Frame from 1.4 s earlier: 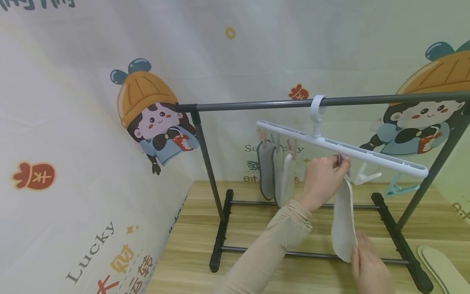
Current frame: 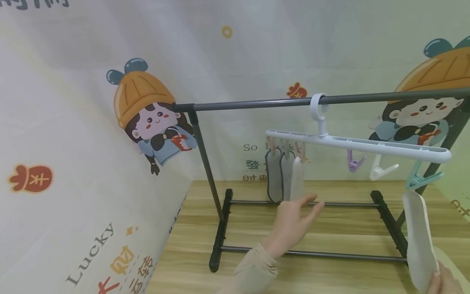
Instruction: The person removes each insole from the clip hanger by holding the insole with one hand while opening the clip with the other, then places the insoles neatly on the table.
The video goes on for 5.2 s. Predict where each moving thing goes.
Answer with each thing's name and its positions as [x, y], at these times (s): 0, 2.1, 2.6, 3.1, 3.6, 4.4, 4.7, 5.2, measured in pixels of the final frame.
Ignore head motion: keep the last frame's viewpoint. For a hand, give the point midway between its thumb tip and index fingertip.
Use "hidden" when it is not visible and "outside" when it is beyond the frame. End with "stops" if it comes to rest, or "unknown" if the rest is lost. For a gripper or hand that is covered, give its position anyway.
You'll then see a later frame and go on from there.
left hand: [309, 195] [279, 199] [278, 200] [276, 200] [271, 199] [269, 199] [267, 199] [264, 199]

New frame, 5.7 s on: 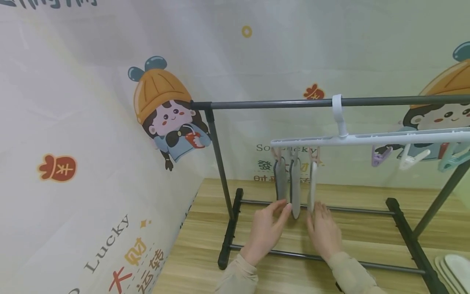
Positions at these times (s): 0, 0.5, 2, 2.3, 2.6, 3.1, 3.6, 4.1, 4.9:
white insole: [313, 189] [312, 194] [317, 206] [317, 208] [318, 208] [322, 210] [325, 212] [331, 219] [344, 225]
left hand: [280, 198] [299, 186] [310, 167] [311, 166] [310, 165] [309, 165] [310, 163] [309, 163] [306, 165]
right hand: [301, 203] [304, 209] [311, 219] [311, 220] [312, 220] [315, 219] [318, 220] [328, 231] [342, 237]

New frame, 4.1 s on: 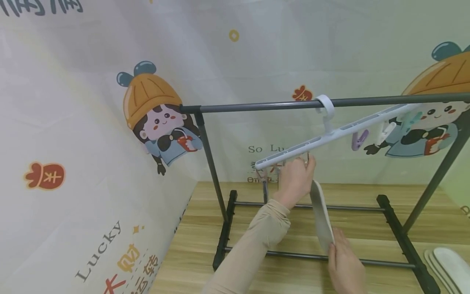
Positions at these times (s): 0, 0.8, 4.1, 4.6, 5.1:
white insole: [322, 217] [335, 223] [447, 257] stops
left hand: [299, 163] [296, 165] [264, 225] [267, 219] [270, 210]
right hand: [320, 229] [334, 236] unknown

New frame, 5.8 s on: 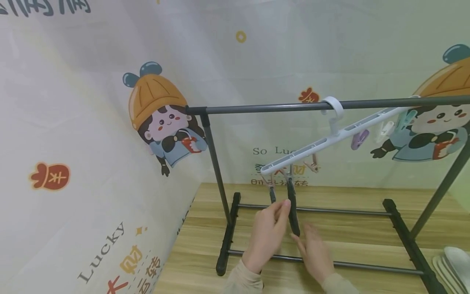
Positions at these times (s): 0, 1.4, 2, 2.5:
black and gray insole: [293, 207] [296, 221] [297, 225] [303, 226]
left hand: [280, 197] [286, 179] stops
right hand: [288, 221] [288, 229] [290, 233] [297, 232]

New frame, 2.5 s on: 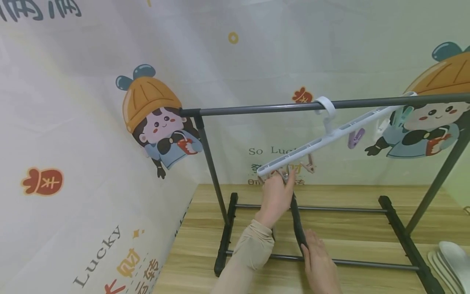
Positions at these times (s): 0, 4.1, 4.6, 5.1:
black and gray insole: [298, 225] [436, 249] stops
left hand: [282, 176] [248, 233] [241, 236] [238, 232]

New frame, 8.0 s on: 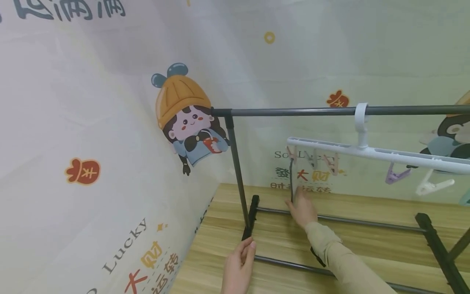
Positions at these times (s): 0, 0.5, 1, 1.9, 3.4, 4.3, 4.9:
black and gray insole: [295, 180] [293, 193] [296, 209] [325, 241] [333, 257] [364, 269] [404, 270]
left hand: [248, 233] [256, 227] [259, 210] [281, 196] [296, 195] [296, 196] [290, 197]
right hand: [283, 190] [286, 195] [289, 207] [299, 226] [304, 239] [332, 253] [372, 259]

